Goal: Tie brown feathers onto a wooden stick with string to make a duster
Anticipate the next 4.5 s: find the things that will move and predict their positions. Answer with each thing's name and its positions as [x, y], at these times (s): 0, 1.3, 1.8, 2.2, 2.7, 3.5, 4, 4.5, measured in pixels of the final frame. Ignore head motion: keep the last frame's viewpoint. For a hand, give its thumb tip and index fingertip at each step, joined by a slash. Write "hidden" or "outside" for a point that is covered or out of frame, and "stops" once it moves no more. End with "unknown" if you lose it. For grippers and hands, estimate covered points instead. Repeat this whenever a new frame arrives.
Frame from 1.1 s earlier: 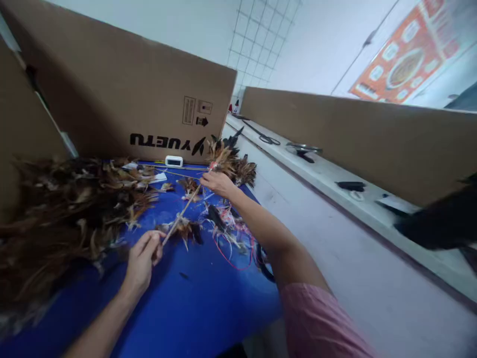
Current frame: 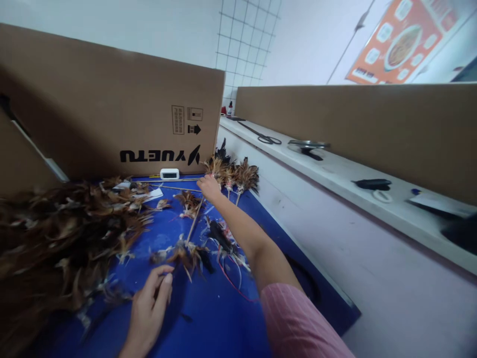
thin wooden stick: [179, 188] [143, 143] [167, 224] [159, 337] outside outside outside outside
left hand: [171, 279]/[171, 271] [175, 281]/[181, 279] [145, 266]/[148, 262] [176, 299]/[184, 302] [182, 307]/[189, 314] [183, 298]/[191, 300] [190, 298]/[196, 297] [175, 290]/[181, 286]
right hand: [200, 186]/[199, 187] [154, 156]/[149, 155] [168, 201]/[172, 197] [171, 287]/[179, 276] [186, 280]/[189, 284] [191, 266]/[198, 271] [192, 270]/[198, 277] [232, 239]/[228, 237]

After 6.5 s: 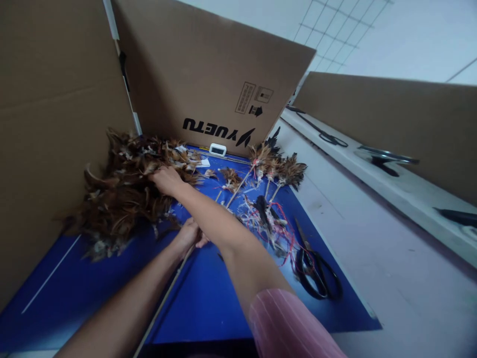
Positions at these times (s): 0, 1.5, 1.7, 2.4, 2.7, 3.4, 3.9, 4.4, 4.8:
thin wooden stick: [171, 286] [179, 288] [178, 288] [180, 284] [182, 284] [181, 289] [179, 286] [185, 289] [185, 292]
curved black feather tuft: hidden [235, 208] [233, 211] [222, 195] [218, 194] [221, 195] [224, 198] [234, 204] [236, 202]
black feather tuft with pale quills: [262, 208] [262, 208] [262, 208] [262, 208] [261, 205] [265, 189] [242, 197] hidden hidden
left hand: [210, 219]/[211, 229] [220, 231]/[222, 228] [218, 233]/[223, 228] [213, 221]/[215, 225] [211, 221]/[214, 223] [213, 221]/[218, 222] [216, 224]/[220, 231] [217, 227]/[216, 238] [220, 233]/[218, 244]
right hand: [155, 181]/[151, 182] [241, 211]/[235, 210] [238, 212]/[233, 212] [250, 178]/[248, 178] [257, 218]/[265, 217] [249, 194]/[252, 195] [230, 198]/[235, 199] [221, 224]/[222, 218] [222, 220]/[220, 217]

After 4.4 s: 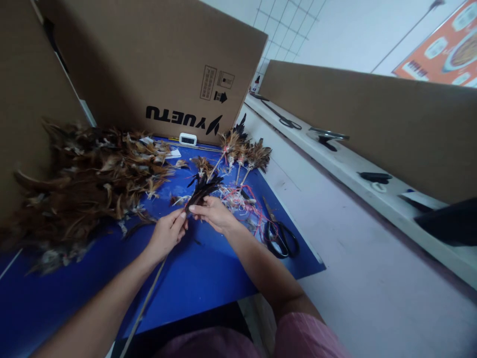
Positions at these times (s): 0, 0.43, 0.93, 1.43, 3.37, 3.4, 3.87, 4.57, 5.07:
thin wooden stick: [157, 278] [158, 280] [161, 275] [162, 276] [164, 261] stops
curved black feather tuft: [202, 189] [203, 188] [201, 188] [195, 188] hidden hidden [187, 193] stops
right hand: [189, 209]/[192, 204] [190, 207]/[190, 205] [188, 211]/[187, 209] [187, 213]/[185, 211] [127, 143]/[123, 136] [130, 142]/[126, 134] [164, 150]/[160, 142] [154, 141]/[151, 141] [159, 130]/[160, 128]

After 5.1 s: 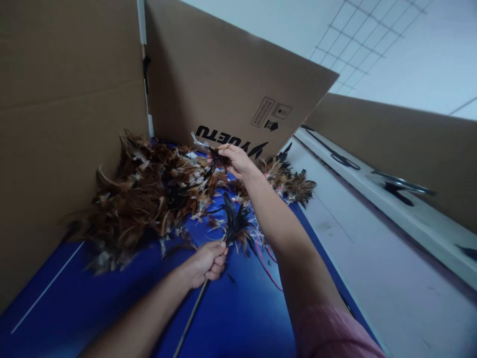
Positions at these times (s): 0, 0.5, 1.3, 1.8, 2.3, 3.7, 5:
thin wooden stick: [200, 294] [198, 309] [198, 314] [197, 313] [199, 312] [198, 308] [197, 315]
curved black feather tuft: [233, 221] [238, 226] [239, 235] [239, 235] [239, 226] [233, 230] [240, 236]
small dark feather tuft: [217, 156] [237, 202] [233, 223] [232, 226] hidden hidden hidden
black and amber feather tuft: hidden hidden hidden hidden hidden [191, 187] [249, 192]
left hand: [228, 243]/[224, 253] [231, 246]/[227, 255] [240, 252]/[225, 256] [234, 244]/[228, 256] [233, 245]/[227, 256] [232, 244]/[227, 255] [236, 249]/[226, 257]
right hand: [219, 153]/[219, 150] [233, 202]/[230, 202] [232, 221]/[229, 222] [231, 224]/[227, 224] [216, 185]/[211, 187] [201, 200]/[203, 193] [233, 210]/[236, 209]

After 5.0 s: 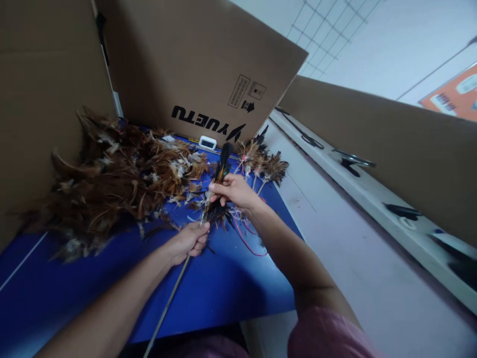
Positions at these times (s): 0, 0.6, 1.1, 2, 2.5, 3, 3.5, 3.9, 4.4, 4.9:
thin wooden stick: [177, 283] [177, 284] [178, 285] [180, 287] [179, 281] [169, 286] [163, 290] [168, 289] [169, 285] [173, 275]
curved black feather tuft: [216, 212] [213, 194] [216, 194] [226, 193] [216, 190] [212, 195] [210, 195] [207, 193] [209, 185] [206, 193]
black and amber feather tuft: [222, 169] [222, 191] [217, 205] hidden hidden hidden hidden hidden hidden hidden
right hand: [207, 186]/[211, 187] [206, 213]/[211, 216] [220, 215]/[223, 228] [209, 222]/[209, 224] [203, 214]/[210, 222] [202, 217]/[208, 220] [200, 218]/[207, 221] [200, 212]/[207, 219] [167, 183]/[160, 187] [153, 168]/[145, 168]

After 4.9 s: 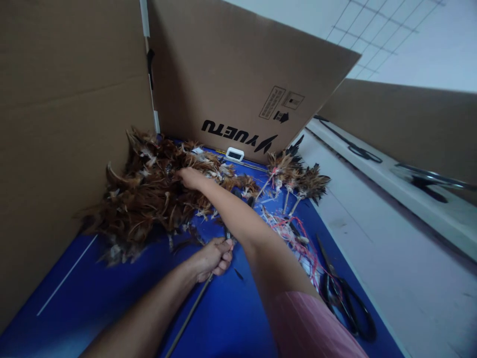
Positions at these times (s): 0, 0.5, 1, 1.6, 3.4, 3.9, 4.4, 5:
thin wooden stick: [200, 297] [200, 295] [200, 295] [201, 294] [205, 285] stops
curved black feather tuft: [236, 210] [232, 218] [229, 229] [232, 222] [226, 224] [234, 218] stops
clump of brown feathers: hidden hidden hidden [192, 166] [191, 145] [205, 150] [199, 152] [201, 145]
right hand: [184, 180]/[176, 179] [197, 153]/[192, 151] [182, 195]/[178, 192] [186, 153]/[191, 155] [184, 148]/[186, 141] [211, 159]/[205, 144] [200, 153]/[200, 150] [199, 150]/[198, 153]

